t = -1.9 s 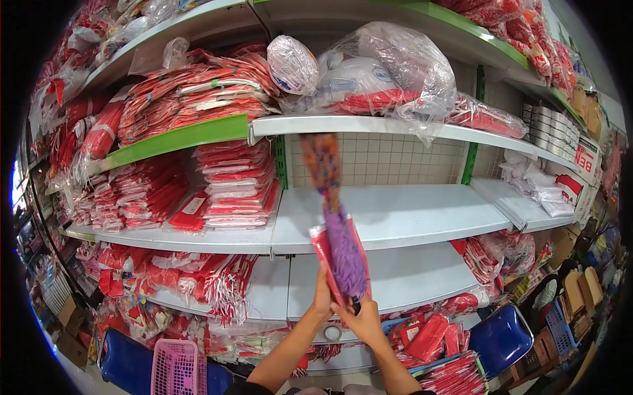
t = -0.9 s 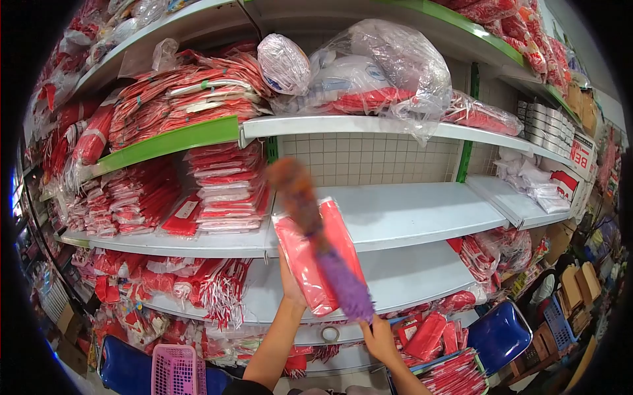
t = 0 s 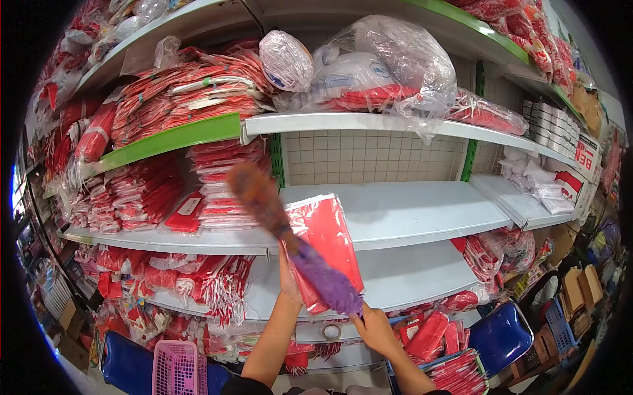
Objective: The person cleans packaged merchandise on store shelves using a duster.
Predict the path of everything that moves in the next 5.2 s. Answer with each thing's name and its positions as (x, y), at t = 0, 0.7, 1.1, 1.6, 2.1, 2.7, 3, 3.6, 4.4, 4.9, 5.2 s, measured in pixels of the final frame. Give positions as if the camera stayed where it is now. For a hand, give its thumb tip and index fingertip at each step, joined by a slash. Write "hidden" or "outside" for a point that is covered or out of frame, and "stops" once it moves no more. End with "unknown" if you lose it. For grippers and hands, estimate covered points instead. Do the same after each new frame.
purple and brown feather duster: (306, 260) (342, 209) stops
narrow red flag packet: (323, 252) (280, 257) (277, 237) (225, 186) (212, 160) (218, 158) (225, 152) stops
left hand: (279, 245)/(303, 234) (243, 243)/(281, 233) (213, 225)/(237, 217) (168, 204)/(175, 180) (190, 163)/(187, 154) (204, 151)/(189, 142) (203, 167)/(188, 152) (292, 333)/(302, 320) outside outside outside
right hand: (354, 312)/(360, 304) (317, 244)/(325, 221) (287, 249)/(287, 223) (239, 172)/(234, 166) (222, 171)/(232, 159) (211, 175)/(215, 146) (213, 191)/(216, 164) (298, 372)/(303, 364) outside outside outside

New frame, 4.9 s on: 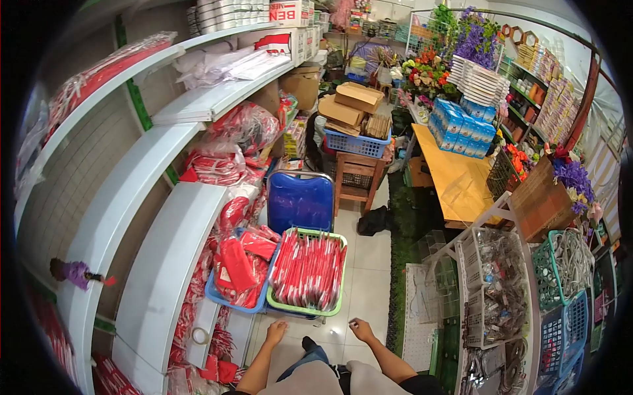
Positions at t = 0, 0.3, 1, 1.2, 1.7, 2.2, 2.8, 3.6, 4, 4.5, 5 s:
purple and brown feather duster: (75, 273) (75, 273) (75, 273) (75, 273) (75, 273) (75, 273) (75, 273) (75, 273) (75, 273) (72, 277) (119, 354)
red and white labeled flag packet: hidden hidden hidden hidden (339, 263) (335, 270) (327, 251) (199, 378) outside (132, 386) outside
left hand: (286, 323)/(288, 323) (313, 293)/(315, 291) (337, 280)/(333, 278) (335, 279)/(334, 280) (332, 271)/(331, 266) (321, 280)/(321, 272) (308, 265)/(312, 263) outside/(180, 379) outside outside/(124, 394) unknown
right hand: (349, 325)/(350, 322) (347, 292)/(347, 288) (341, 268)/(339, 268) (343, 265)/(340, 267) (346, 266)/(340, 264) (347, 272)/(340, 271) (334, 237)/(328, 229) (192, 344)/(179, 332) (98, 329)/(88, 320) (85, 284)/(83, 270) (163, 361)/(162, 351)

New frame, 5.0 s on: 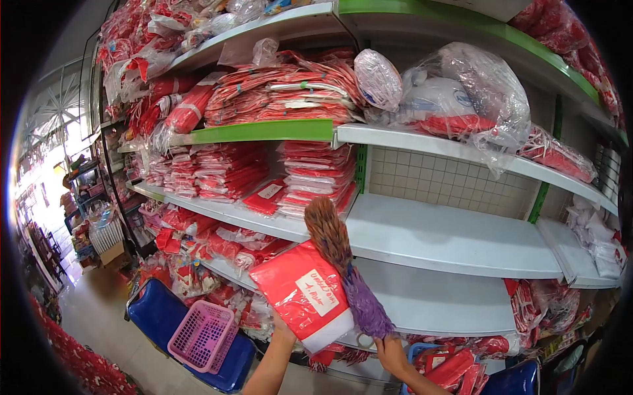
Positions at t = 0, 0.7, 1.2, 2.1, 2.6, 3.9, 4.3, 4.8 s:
purple and brown feather duster: (356, 286) (329, 298) (323, 304) (297, 316) (373, 242) (303, 303) (320, 288) (324, 299)
red and white labeled flag packet: (308, 294) (269, 283) (310, 277) (305, 285) (310, 310) (308, 297) (295, 300) (288, 293)
left hand: (269, 291)/(295, 281) (244, 290)/(261, 278) (260, 279)/(281, 267) (266, 290)/(284, 286) (270, 284)/(287, 287) (278, 281)/(301, 280) (275, 283)/(297, 281) (267, 282)/(289, 278)
right hand: (373, 343)/(380, 340) (339, 358)/(344, 359) (357, 344)/(359, 340) (343, 357)/(353, 358) (355, 324)/(354, 308) (342, 354)/(348, 356) (347, 344)/(354, 349) (342, 354)/(348, 355)

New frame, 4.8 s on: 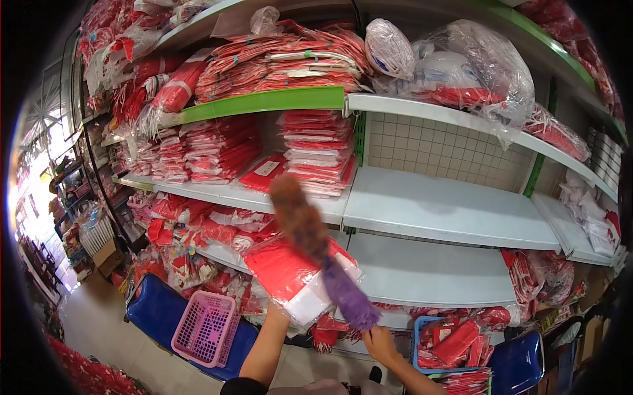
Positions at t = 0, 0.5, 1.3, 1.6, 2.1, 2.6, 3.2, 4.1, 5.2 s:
purple and brown feather duster: (335, 276) (303, 299) (360, 270) stops
red and white labeled flag packet: (299, 274) (313, 291) (317, 298) (331, 259) (386, 241) (401, 208) (401, 201) (390, 189) (389, 190)
left hand: (276, 264)/(299, 258) (281, 281)/(302, 276) (292, 283)/(309, 280) (345, 263)/(343, 250) (342, 270)/(339, 243) (383, 222)/(367, 195) (383, 203)/(376, 186) (391, 206)/(378, 193) outside
right hand: (360, 333)/(366, 333) (356, 332)/(364, 330) (382, 284)/(384, 280) (355, 287)/(356, 252) (413, 234)/(403, 230) (395, 229)/(391, 214) (396, 225)/(401, 210) (387, 207)/(391, 193) outside

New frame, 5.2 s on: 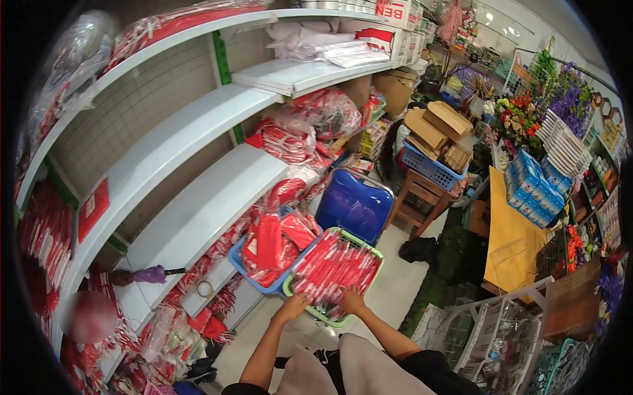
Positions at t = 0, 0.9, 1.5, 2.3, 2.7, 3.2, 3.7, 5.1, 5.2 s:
purple and brown feather duster: (146, 276) (146, 276) (146, 276) (146, 276) (146, 276) (147, 277) (135, 313) (140, 311) (156, 353)
red and white labeled flag packet: hidden (348, 294) (348, 283) (168, 294) hidden hidden hidden hidden hidden
left hand: (312, 301)/(309, 294) (358, 295)/(358, 293) (328, 297)/(325, 290) unknown
right hand: (337, 303)/(341, 286) (380, 298)/(375, 295) (365, 286)/(362, 278) (197, 273)/(189, 255) (167, 286)/(167, 290) (170, 281)/(167, 271) (166, 312)/(180, 312) (186, 321)/(198, 317) (194, 331)/(204, 322)

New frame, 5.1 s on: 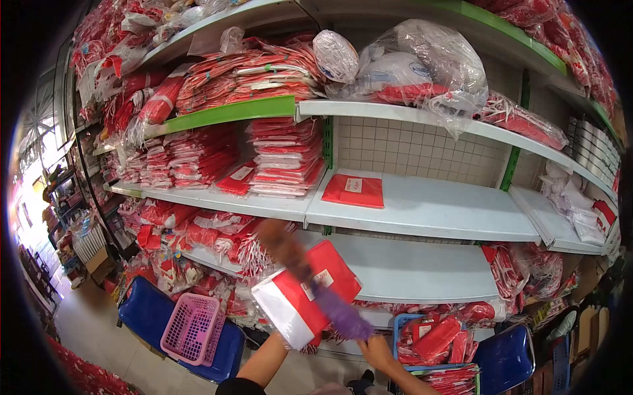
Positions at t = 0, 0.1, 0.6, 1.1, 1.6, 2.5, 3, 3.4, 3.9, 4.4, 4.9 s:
purple and brown feather duster: (324, 296) (295, 329) (348, 296) (335, 298) (322, 308) (417, 229) (302, 306) (305, 296) (362, 294) (323, 288) (353, 273)
red and white labeled flag packet: hidden hidden hidden hidden hidden (372, 298) (317, 282) (326, 285) (311, 280) (330, 291) (310, 301)
right hand: (356, 341)/(364, 345) (353, 352)/(364, 353) (366, 341)/(373, 346) (354, 345)/(360, 351) (364, 342)/(373, 343) (365, 303)/(374, 296) (345, 350)/(349, 347) (355, 337)/(361, 336) (382, 340)/(385, 339) (365, 328)/(374, 324) (377, 301)/(385, 297)

